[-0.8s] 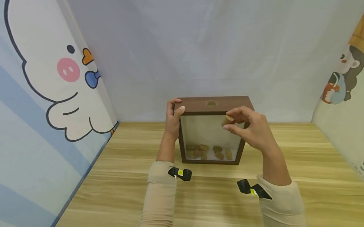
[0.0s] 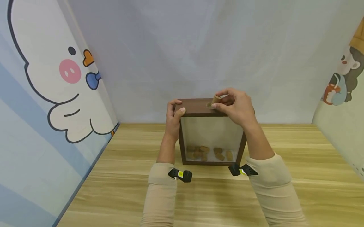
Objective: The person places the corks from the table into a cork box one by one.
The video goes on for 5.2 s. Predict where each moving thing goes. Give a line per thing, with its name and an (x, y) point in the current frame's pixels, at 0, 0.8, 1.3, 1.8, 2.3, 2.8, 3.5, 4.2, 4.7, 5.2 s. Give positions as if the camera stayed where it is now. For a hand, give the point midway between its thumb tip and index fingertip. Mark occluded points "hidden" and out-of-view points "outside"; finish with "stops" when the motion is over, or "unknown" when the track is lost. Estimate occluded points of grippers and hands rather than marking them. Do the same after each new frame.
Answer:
tan cork: hidden (276, 166) (276, 166) (276, 166) (276, 166) (277, 166) (267, 148) (239, 126) (222, 104) (216, 98)
right hand: (211, 102) (253, 136) (266, 150) (270, 159) (270, 162) (270, 163) (259, 144) (234, 127) (218, 106) (211, 99)

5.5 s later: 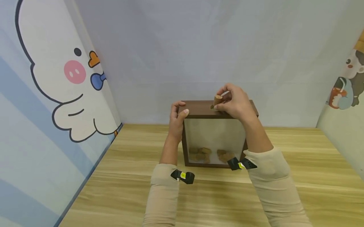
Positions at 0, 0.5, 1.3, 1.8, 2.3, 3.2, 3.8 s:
tan cork: (275, 174) (275, 174) (275, 174) (275, 174) (276, 173) (256, 159) (236, 137)
right hand: (213, 103) (241, 125) (264, 155) (269, 163) (266, 167) (248, 156) (232, 137)

